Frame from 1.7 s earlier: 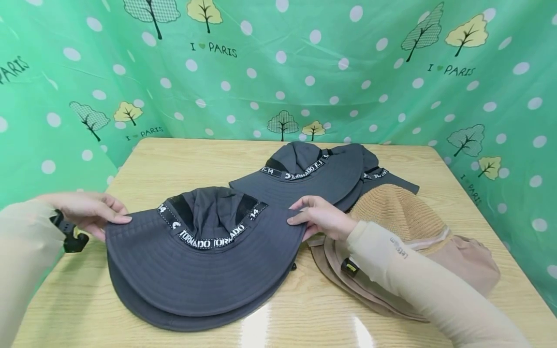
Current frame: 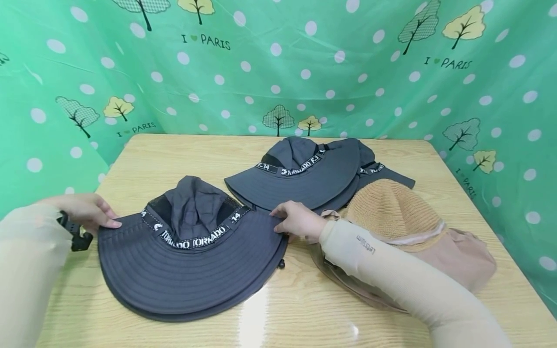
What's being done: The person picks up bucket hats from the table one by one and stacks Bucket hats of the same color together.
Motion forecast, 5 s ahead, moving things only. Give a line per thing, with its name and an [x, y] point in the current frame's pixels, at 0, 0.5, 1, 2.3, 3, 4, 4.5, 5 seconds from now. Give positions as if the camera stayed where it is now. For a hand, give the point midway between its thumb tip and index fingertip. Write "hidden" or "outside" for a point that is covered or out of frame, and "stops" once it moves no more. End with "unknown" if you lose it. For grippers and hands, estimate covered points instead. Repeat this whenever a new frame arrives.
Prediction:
nested pair of grey bucket hats: [296, 174] [296, 174] [296, 174] [297, 176] [298, 176] [324, 133] [355, 143] [356, 154]
right hand: [268, 224] [269, 228] [278, 209] [352, 152] [356, 149] unknown

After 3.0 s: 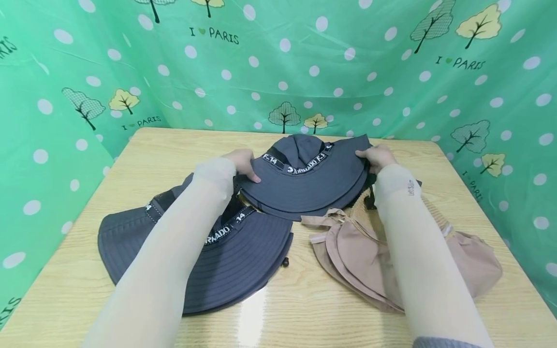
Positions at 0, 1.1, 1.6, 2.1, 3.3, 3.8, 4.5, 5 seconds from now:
nested pair of grey bucket hats: [305, 175] [332, 132] [363, 143] [364, 154] [352, 158] [334, 146] [317, 124] [301, 142]
dark grey bucket hat: [381, 170] [381, 170] [381, 170] [381, 170] hidden [344, 183] [337, 169] [308, 182]
left hand: [252, 172] [257, 116] [299, 126] [303, 132] [292, 134] [269, 121] [248, 107] [230, 122]

